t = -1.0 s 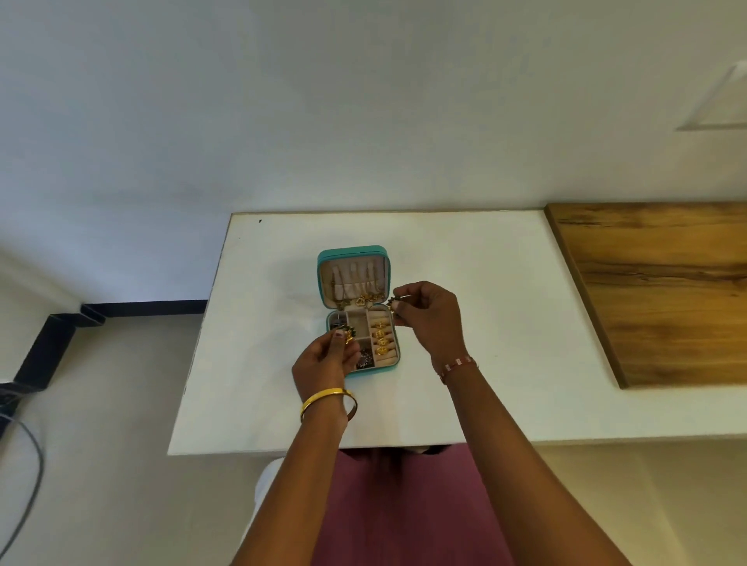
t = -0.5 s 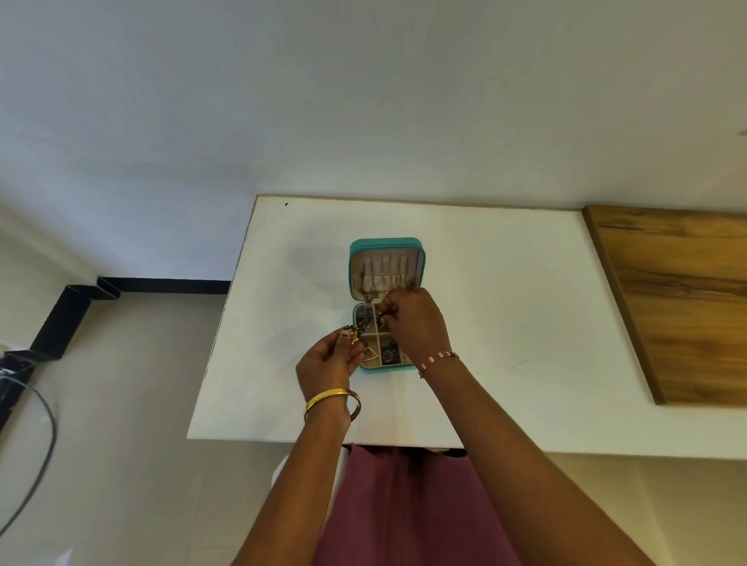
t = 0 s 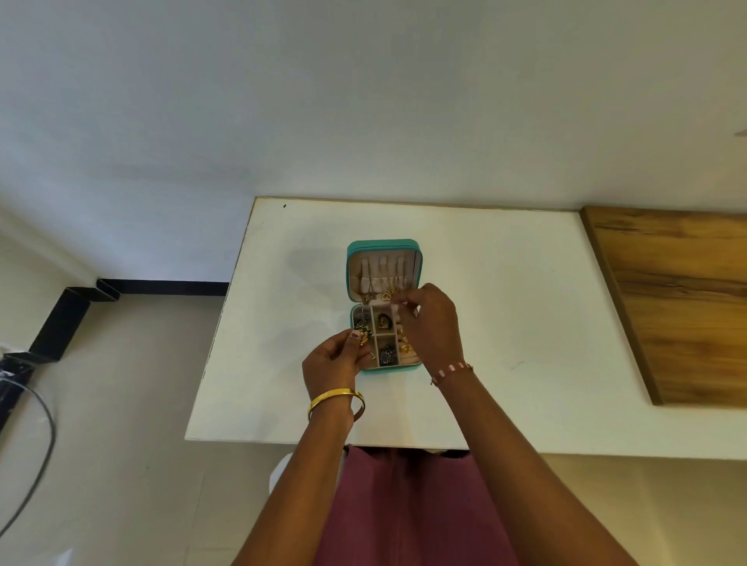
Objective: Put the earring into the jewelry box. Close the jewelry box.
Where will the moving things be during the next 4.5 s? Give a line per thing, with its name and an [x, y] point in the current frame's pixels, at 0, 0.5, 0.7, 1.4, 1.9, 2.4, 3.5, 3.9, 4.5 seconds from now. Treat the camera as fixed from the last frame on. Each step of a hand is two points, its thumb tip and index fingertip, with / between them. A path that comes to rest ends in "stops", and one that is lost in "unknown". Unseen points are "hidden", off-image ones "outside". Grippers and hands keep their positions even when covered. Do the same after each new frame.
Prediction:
teal jewelry box: [384, 303] [384, 303] [384, 303] [384, 303] [408, 311] [410, 309] [407, 336] stops
gold and black earring: [362, 336] [381, 334] [387, 318] [405, 331] [405, 331] [405, 331] hidden hidden hidden
left hand: [358, 335]/[357, 329] [368, 331]/[367, 321] [347, 339]/[350, 328] [347, 359]/[341, 344] [371, 362]/[370, 346] [373, 364]/[369, 346] [363, 368]/[368, 352] [356, 327]/[367, 300] [359, 314]/[386, 301]
right hand: [399, 300]/[397, 294] [392, 318]/[390, 310] [390, 312]/[390, 305] [425, 319]/[428, 313] [440, 339]/[442, 336] [445, 259]/[434, 259] [420, 360]/[436, 327] stops

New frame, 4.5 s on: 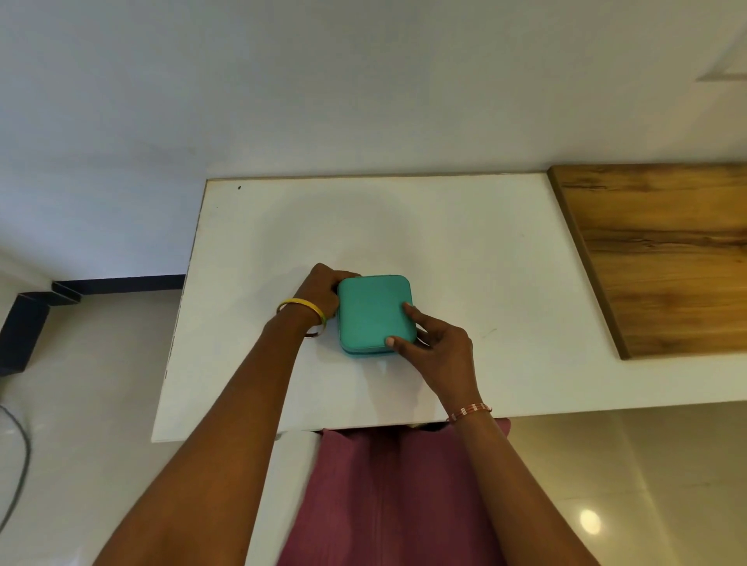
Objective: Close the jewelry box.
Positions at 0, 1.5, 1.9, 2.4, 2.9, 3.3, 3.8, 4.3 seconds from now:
teal jewelry box: [376, 314] [376, 318] [379, 321] [382, 318] [381, 316] [382, 316] [355, 324] [297, 250]
left hand: [327, 296]/[354, 280] [373, 361]/[372, 365] [362, 377]/[369, 366] [380, 331]/[343, 294] [378, 331]/[344, 291] [377, 331]/[345, 289] [336, 338]/[311, 303] [278, 262]/[258, 234]
right hand: [388, 340]/[406, 306] [401, 339]/[414, 311] [372, 359]/[380, 381] [398, 358]/[395, 362] [422, 286]/[418, 288] [411, 277]/[406, 272] [378, 329]/[389, 315] [316, 253]/[325, 252]

